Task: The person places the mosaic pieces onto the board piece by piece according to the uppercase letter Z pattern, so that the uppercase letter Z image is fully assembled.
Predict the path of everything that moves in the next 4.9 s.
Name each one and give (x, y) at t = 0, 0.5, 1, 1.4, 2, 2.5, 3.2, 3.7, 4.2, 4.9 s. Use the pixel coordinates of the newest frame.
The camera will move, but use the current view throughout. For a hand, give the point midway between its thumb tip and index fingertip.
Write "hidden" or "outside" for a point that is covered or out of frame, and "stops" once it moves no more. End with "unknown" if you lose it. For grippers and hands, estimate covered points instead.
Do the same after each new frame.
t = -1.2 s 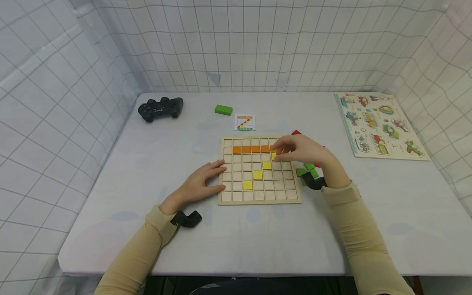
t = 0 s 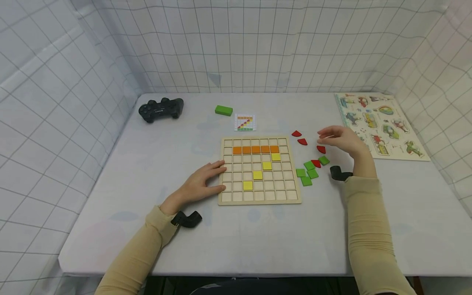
red quarter-circle mosaic piece: (322, 149) (322, 149) (321, 149) (321, 149) (320, 149) (310, 141) (273, 150) (267, 155) stops
right hand: (311, 137) (313, 142) (312, 145) (313, 147) (311, 147) (301, 140) (267, 147) (262, 154) (261, 156) (271, 144)

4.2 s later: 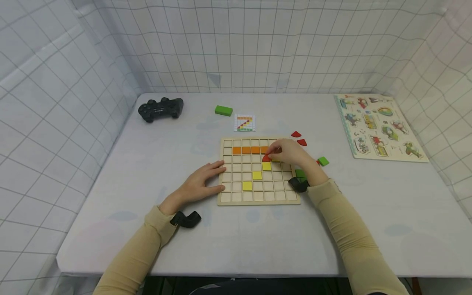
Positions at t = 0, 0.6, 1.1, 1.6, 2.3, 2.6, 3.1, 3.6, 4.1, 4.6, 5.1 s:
red quarter-circle mosaic piece: (302, 143) (302, 143) (302, 143) (302, 143) (302, 143) (301, 142) (301, 142) (302, 142) (304, 142) (303, 136) (287, 140)
right hand: (260, 156) (271, 145) (290, 133) (293, 134) (294, 138) (294, 140) (295, 141) (295, 142) (294, 142) (293, 135) (279, 136)

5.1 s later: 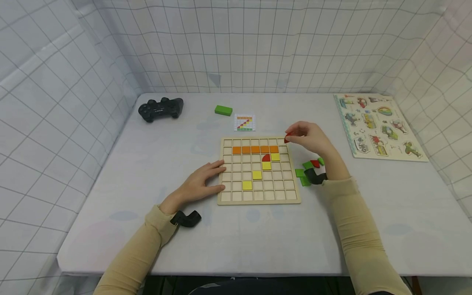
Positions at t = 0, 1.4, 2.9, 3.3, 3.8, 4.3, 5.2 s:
red quarter-circle mosaic piece: (287, 139) (257, 167) stops
right hand: (279, 136) (250, 165) (283, 120) (284, 125) (286, 129) (287, 130) (289, 134)

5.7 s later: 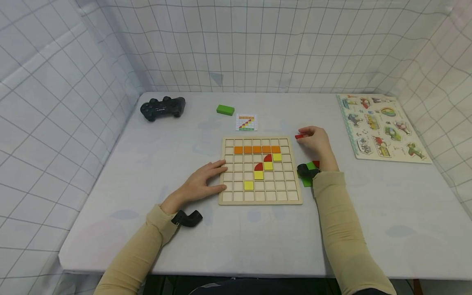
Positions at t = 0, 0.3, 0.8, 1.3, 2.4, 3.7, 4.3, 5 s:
red quarter-circle mosaic piece: (299, 136) (301, 135) (295, 132) (272, 138) (247, 173) (248, 178) stops
right hand: (291, 136) (291, 136) (283, 133) (264, 137) (241, 170) (244, 175) (258, 153) (299, 149)

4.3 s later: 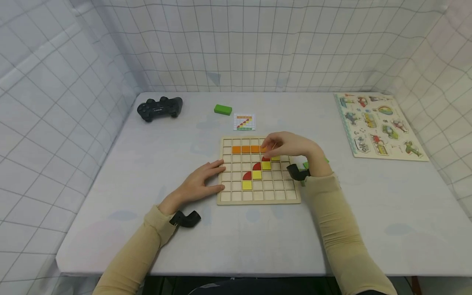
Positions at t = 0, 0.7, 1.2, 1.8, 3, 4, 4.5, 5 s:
right hand: (257, 153) (297, 148) (304, 157) (306, 160) stops

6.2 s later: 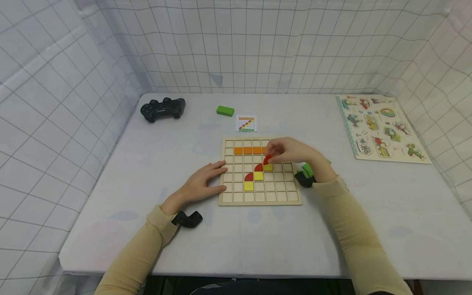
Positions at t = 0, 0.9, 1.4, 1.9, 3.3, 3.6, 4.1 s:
red quarter-circle mosaic piece: (267, 160) (239, 184) stops
right hand: (260, 160) (232, 181) (233, 184) (230, 187) (297, 159) (299, 161) (300, 164)

